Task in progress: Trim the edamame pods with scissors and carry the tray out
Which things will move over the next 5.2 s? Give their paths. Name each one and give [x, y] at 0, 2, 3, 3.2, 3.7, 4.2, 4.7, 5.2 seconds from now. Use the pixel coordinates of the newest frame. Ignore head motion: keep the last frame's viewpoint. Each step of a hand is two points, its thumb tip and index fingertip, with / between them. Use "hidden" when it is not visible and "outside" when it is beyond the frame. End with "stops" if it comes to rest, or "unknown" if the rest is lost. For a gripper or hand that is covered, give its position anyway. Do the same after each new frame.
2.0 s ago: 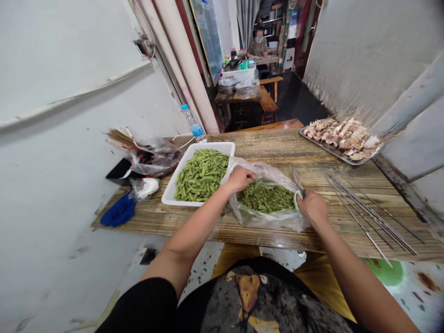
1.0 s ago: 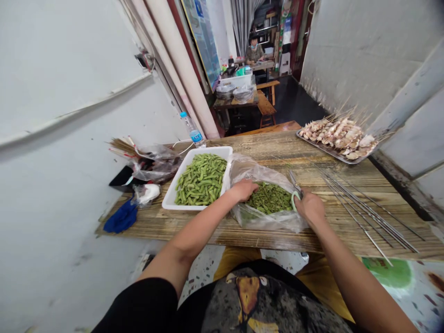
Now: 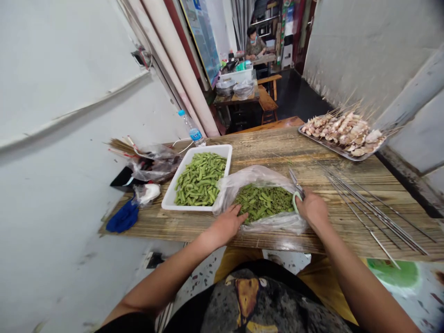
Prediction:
green-handled scissors: [298, 189] [302, 237] [283, 245] [283, 245] [278, 247] [284, 234] [292, 212] [291, 220]
left hand: [238, 223]/[247, 215] [263, 202]/[262, 202] [258, 215]/[253, 216] [254, 212]/[247, 212] [259, 218]/[252, 222] [242, 203]/[247, 199] [260, 198]/[259, 196] [254, 201]/[256, 199]
right hand: [297, 196]/[301, 193] [299, 251]/[291, 232] [274, 249]/[274, 243] [275, 253]/[274, 244] [267, 253]/[271, 254] [277, 234]/[283, 247] [289, 200]/[281, 207] [292, 211]/[280, 218]

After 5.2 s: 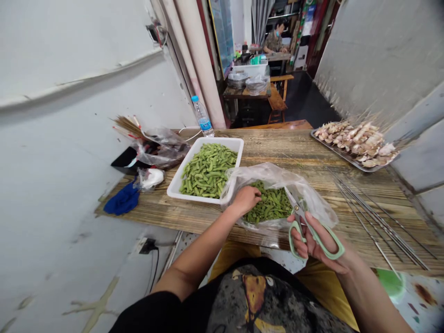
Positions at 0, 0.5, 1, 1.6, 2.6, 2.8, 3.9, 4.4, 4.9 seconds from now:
green-handled scissors: [302, 222] [301, 225] [297, 233] [295, 233] [284, 237] [282, 235] [284, 237] [286, 238] [283, 242]
green edamame pod: hidden hidden hidden hidden [258, 209] [258, 210] [247, 213] hidden hidden
left hand: [260, 199]/[261, 197] [257, 202]/[258, 203] [256, 197]/[260, 194] [256, 205]/[260, 204] [260, 209]/[261, 211] [262, 211]/[261, 213] [260, 214]/[251, 214] [206, 168]/[204, 158] [245, 207]/[244, 209]
right hand: [304, 213]/[291, 219] [300, 217]/[289, 223] [295, 228]/[286, 233] [292, 226]/[284, 231] [273, 240]/[280, 248] [273, 240]/[278, 245] [274, 239]/[278, 246] [279, 242]/[277, 243] [273, 246]/[275, 249]

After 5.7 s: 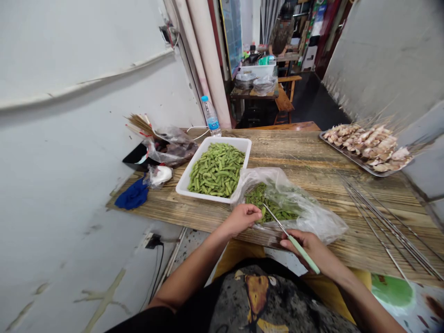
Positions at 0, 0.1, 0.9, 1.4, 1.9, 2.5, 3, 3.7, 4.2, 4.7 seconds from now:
green-handled scissors: [289, 237] [289, 236] [291, 238] [286, 243] [286, 243] [298, 227] [304, 223] [317, 226] [317, 223] [326, 214]
left hand: [265, 216]/[262, 217] [266, 213]/[259, 214] [265, 209]/[266, 211] [268, 214]/[263, 222] [266, 218]/[265, 224] [253, 203]/[259, 203] [249, 195]/[252, 196] [266, 195]/[271, 194] [272, 190]/[278, 188] [282, 213]/[300, 199]
right hand: [280, 242]/[284, 248] [280, 239]/[282, 243] [281, 244]/[280, 227] [279, 248]/[278, 230] [278, 249]/[273, 241] [289, 227]/[297, 239] [292, 224]/[300, 232] [309, 225]/[320, 217] [309, 222]/[316, 214] [316, 210]/[331, 198]

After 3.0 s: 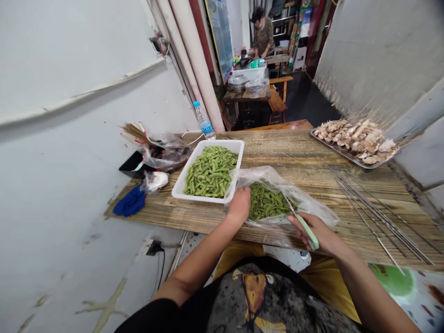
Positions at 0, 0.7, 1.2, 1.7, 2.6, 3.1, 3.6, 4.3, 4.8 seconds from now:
green-handled scissors: [298, 217] [311, 220] [311, 218] [319, 207] [319, 210] [319, 209] [322, 212] [326, 211] hidden
left hand: [245, 195]/[248, 195] [261, 194]/[266, 192] [267, 189]/[273, 186] [278, 210]/[295, 196] [292, 204]/[298, 199] [276, 189]/[285, 189] [280, 192]/[284, 192] [268, 166]/[269, 172] [255, 176]/[259, 168]
right hand: [286, 220]/[295, 227] [304, 220]/[314, 211] [304, 217]/[310, 209] [309, 205]/[324, 192] [311, 209]/[318, 204] [310, 207]/[316, 205] [313, 210]/[322, 202] [316, 214]/[318, 205] unknown

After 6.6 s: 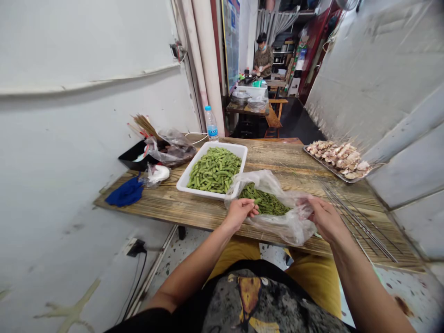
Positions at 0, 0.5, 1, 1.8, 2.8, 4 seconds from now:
green-handled scissors: hidden [316, 214] [324, 219] [273, 223] [275, 222] [280, 223]
green edamame pod: hidden [259, 212] [246, 211] [251, 214] hidden [254, 210]
left hand: [256, 204]/[257, 203] [261, 216]/[255, 214] [246, 212]/[238, 212] [253, 210]/[250, 210] [247, 205]/[246, 201] [254, 204]/[251, 208]
right hand: [306, 195]/[298, 200] [320, 221]/[328, 220] [326, 221]/[322, 220] [269, 230]/[270, 230] [270, 228]/[271, 228] [273, 231]/[270, 224]

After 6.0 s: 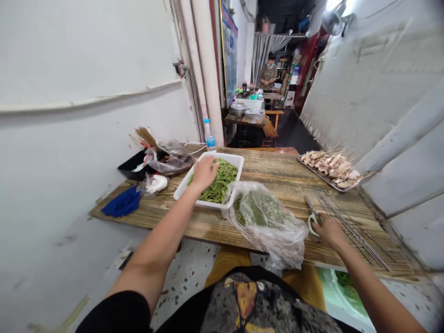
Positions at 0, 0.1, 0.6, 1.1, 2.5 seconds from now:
green-handled scissors: [313, 216] [315, 214] [321, 222] [321, 222] [316, 218]
clear plastic bag of edamame trimmings: [266, 219] [266, 219] [262, 213] [283, 200] hidden
left hand: [219, 163]/[220, 160] [236, 188]/[232, 172] [262, 199]/[267, 192] [309, 173]/[308, 161] [174, 181]/[172, 183]
right hand: [313, 220]/[316, 215] [315, 218]/[318, 214] [268, 228]/[264, 205] [306, 204]/[312, 208] [316, 194]/[315, 198]

